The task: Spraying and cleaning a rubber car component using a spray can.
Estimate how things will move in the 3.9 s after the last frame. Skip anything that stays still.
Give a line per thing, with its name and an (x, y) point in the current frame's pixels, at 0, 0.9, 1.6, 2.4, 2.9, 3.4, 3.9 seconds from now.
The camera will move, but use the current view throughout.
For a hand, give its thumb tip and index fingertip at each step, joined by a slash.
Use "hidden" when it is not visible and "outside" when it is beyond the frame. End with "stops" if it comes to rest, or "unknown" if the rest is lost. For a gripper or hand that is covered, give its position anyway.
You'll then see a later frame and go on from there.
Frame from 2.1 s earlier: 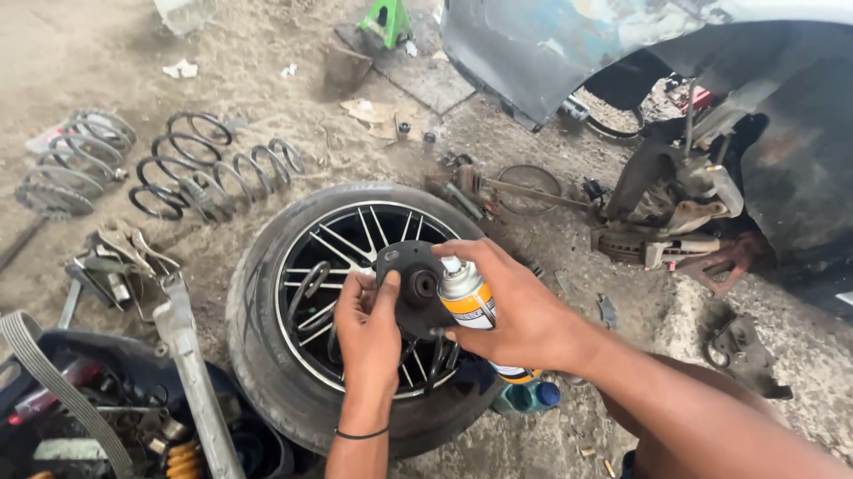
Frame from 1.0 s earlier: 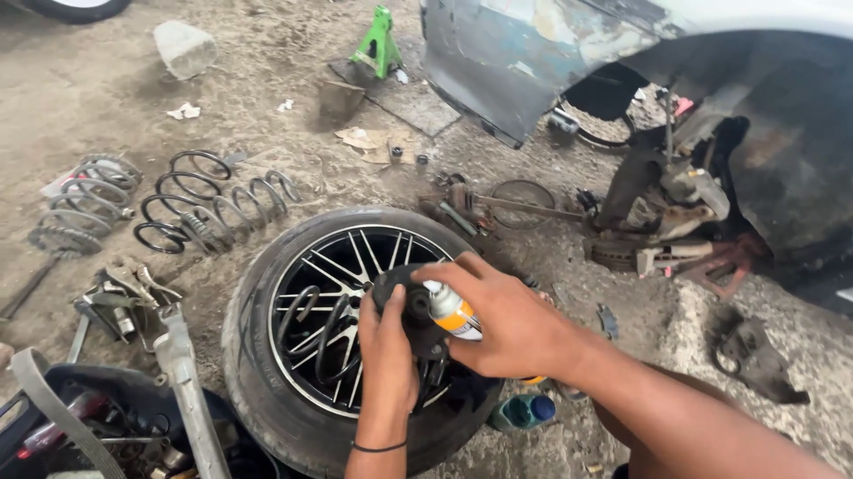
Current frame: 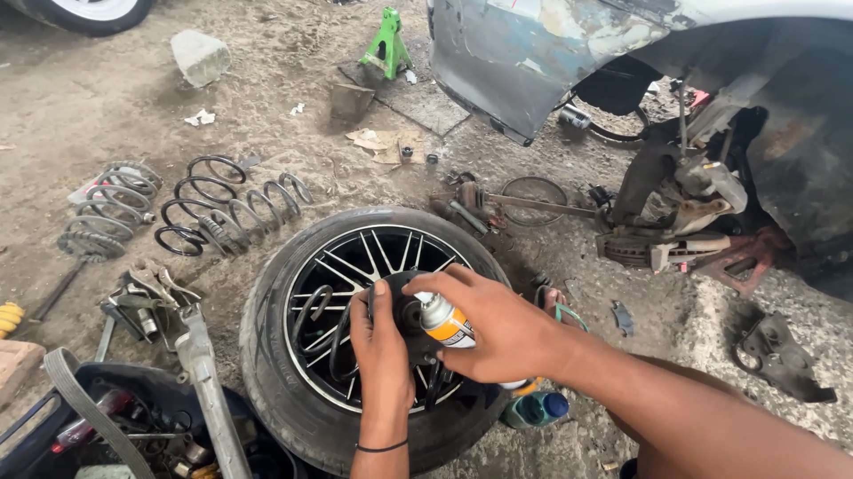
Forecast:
right hand: (448, 354)/(407, 287) (441, 358)/(404, 290) (445, 354)/(402, 290) (440, 356)/(402, 288) (436, 361)/(397, 295) (441, 355)/(398, 297) (428, 367)/(399, 297)

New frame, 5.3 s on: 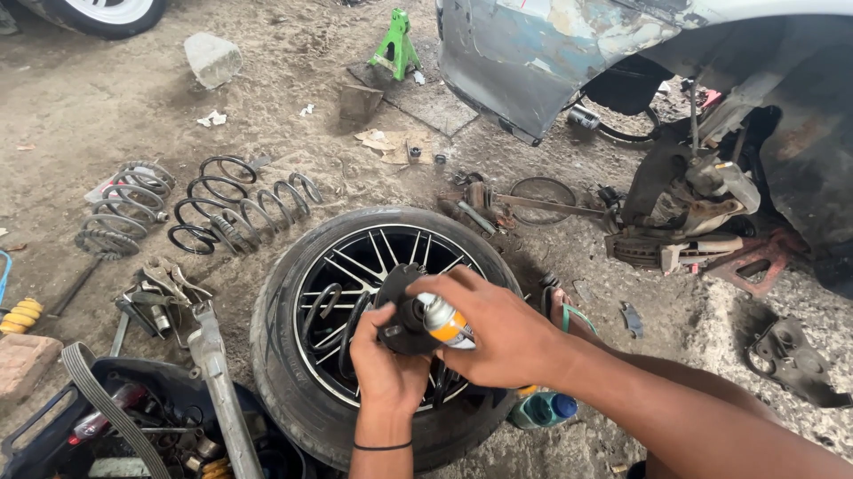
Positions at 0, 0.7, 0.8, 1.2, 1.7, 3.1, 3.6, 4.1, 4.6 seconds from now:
round black rubber strut mount: (407, 310) (406, 310) (408, 308) (411, 309) (412, 310) (418, 310) (400, 308) (390, 305) (378, 310)
orange and white spray can: (471, 343) (475, 337) (481, 342) (485, 339) (484, 339) (487, 345) (487, 337) (482, 363) (489, 370)
left hand: (388, 306)/(407, 294) (386, 301)/(402, 265) (386, 302)/(401, 266) (391, 303)/(405, 266) (395, 303)/(404, 265) (404, 305)/(408, 264) (381, 309)/(395, 260) (376, 316)/(375, 257) (370, 330)/(355, 261)
right hand: (449, 352)/(408, 292) (446, 350)/(415, 279) (439, 345)/(418, 273) (440, 343)/(420, 271) (442, 338)/(423, 267) (445, 348)/(429, 271) (446, 340)/(440, 262) (442, 361)/(427, 288) (448, 365)/(433, 290)

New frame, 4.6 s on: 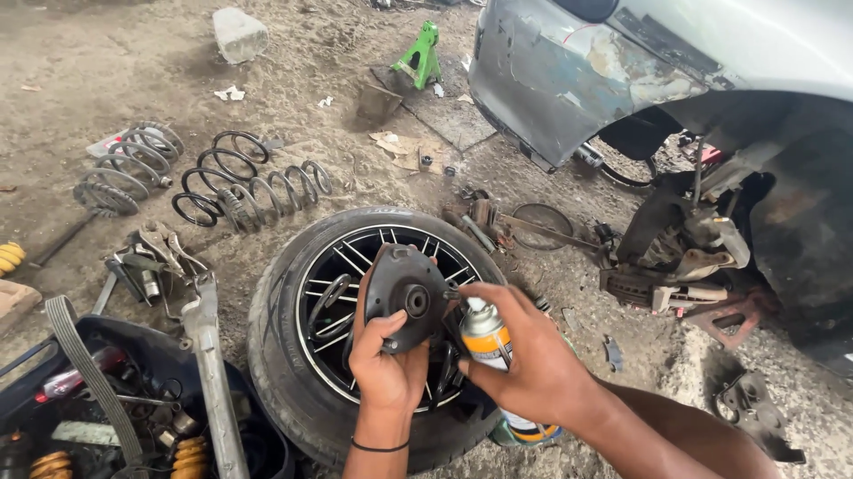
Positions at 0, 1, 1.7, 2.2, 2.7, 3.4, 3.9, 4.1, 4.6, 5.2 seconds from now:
left hand: (399, 317)/(388, 248) (387, 310)/(364, 248) (386, 317)/(377, 250) (384, 318)/(364, 255) (377, 309)/(368, 258) (383, 301)/(368, 260) (400, 307)/(366, 264) stops
right hand: (465, 363)/(461, 288) (465, 357)/(461, 286) (473, 358)/(464, 287) (473, 359)/(464, 286) (475, 355)/(466, 284) (478, 351)/(471, 279) (469, 366)/(461, 289) (467, 370)/(454, 296) (466, 376)/(451, 302) (465, 368)/(458, 291)

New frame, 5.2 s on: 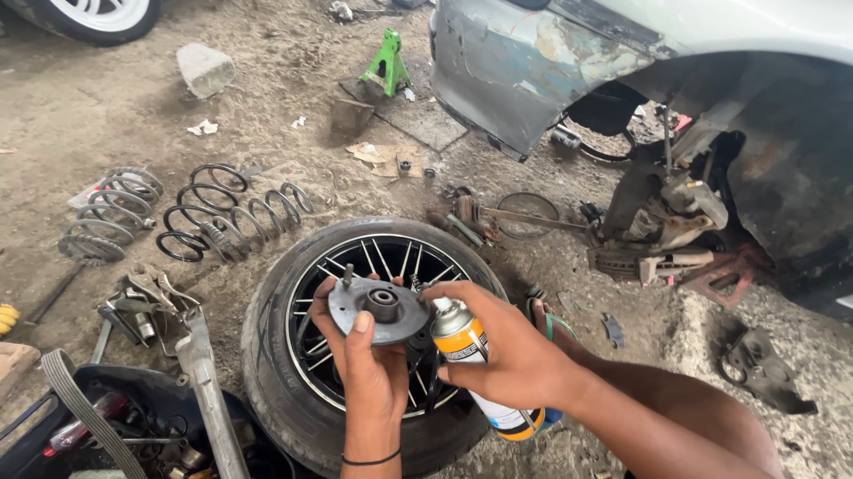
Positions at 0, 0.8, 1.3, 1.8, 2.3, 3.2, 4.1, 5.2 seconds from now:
orange and white spray can: (484, 369) (480, 366) (480, 374) (480, 370) (474, 368) (472, 370) (467, 368) (464, 374)
left hand: (367, 317)/(336, 285) (369, 313)/(341, 288) (393, 314)/(343, 287) (410, 305)/(341, 293) (389, 294)/(342, 306) (381, 295)/(354, 314) (382, 295)/(356, 315) (377, 296)/(360, 322)
right hand: (440, 369)/(425, 295) (440, 363)/(426, 292) (438, 377)/(422, 302) (439, 372)/(429, 293) (434, 371)/(425, 297) (435, 381)/(415, 309) (432, 373)/(419, 301) (434, 381)/(407, 322)

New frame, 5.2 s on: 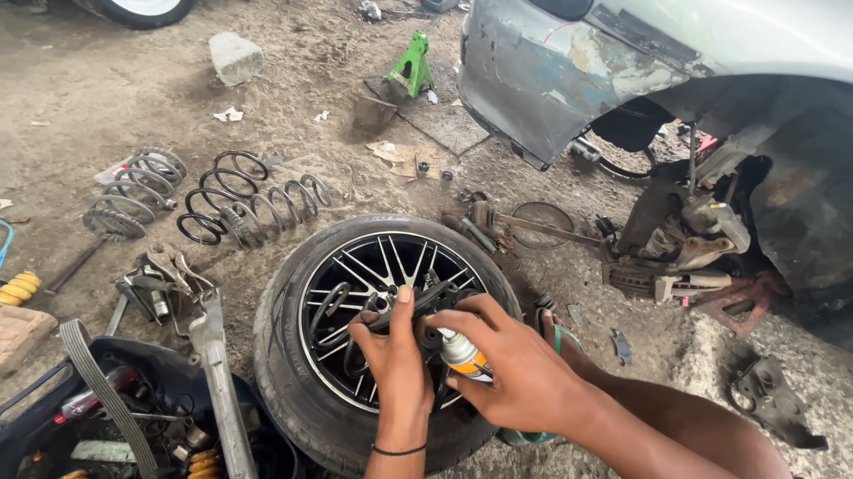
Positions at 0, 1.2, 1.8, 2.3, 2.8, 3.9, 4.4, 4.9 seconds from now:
round black rubber strut mount: (403, 311) (409, 314) (408, 306) (414, 306) (431, 311) (464, 315) (460, 291) (447, 305)
orange and white spray can: (482, 377) (486, 378) (502, 372) (530, 364) (541, 366) (540, 391) (543, 369) (531, 387)
left hand: (398, 292)/(379, 317) (394, 295)/(377, 291) (422, 295)/(387, 275) (460, 310)/(392, 267) (476, 335)/(424, 266) (494, 347)/(477, 278) (496, 342)/(445, 264) (414, 285)/(475, 306)
right hand: (451, 382)/(428, 321) (452, 397)/(431, 311) (464, 379)/(447, 296) (494, 366)/(471, 287) (509, 365)/(480, 293) (491, 375)/(460, 300) (516, 351)/(483, 269) (512, 359)/(471, 285)

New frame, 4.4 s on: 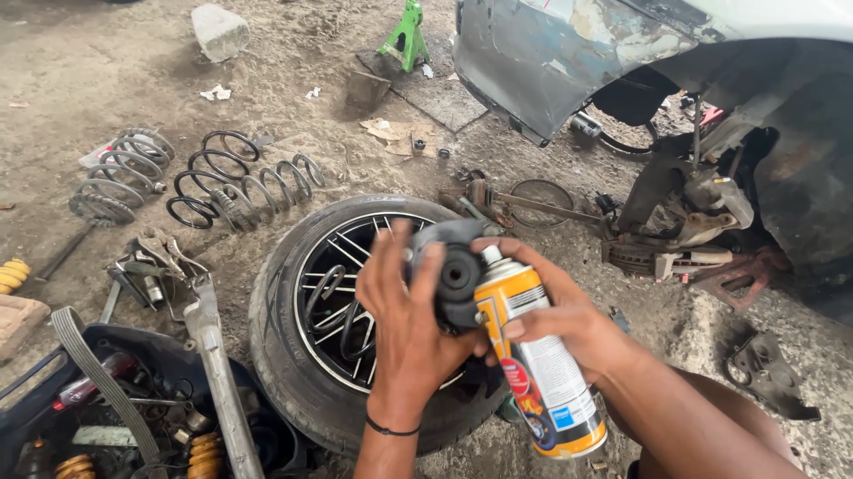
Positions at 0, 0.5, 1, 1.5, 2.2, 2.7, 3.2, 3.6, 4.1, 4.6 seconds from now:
round black rubber strut mount: (450, 275) (438, 290) (425, 290) (421, 293) (413, 291) (412, 292) (413, 292) (408, 294) stops
orange and white spray can: (536, 355) (524, 374) (506, 376) (490, 363) (482, 342) (481, 338) (478, 335) (473, 333) (479, 340) (476, 350)
left hand: (489, 326)/(433, 248) (403, 269)/(467, 290) (389, 280)/(400, 274) (389, 280)/(401, 273) (383, 276)/(394, 273) (385, 275)/(388, 280) (385, 272)/(387, 282) (382, 275)/(387, 280) (398, 275)/(395, 274) (395, 276)/(386, 283)
right hand: (507, 338)/(475, 252) (503, 346)/(462, 269) (462, 368)/(448, 285) (454, 370)/(444, 293) (459, 364)/(424, 289) (461, 358)/(426, 291) (460, 358)/(424, 289) (454, 354)/(421, 282) (457, 363)/(423, 291) (454, 374)/(417, 298)

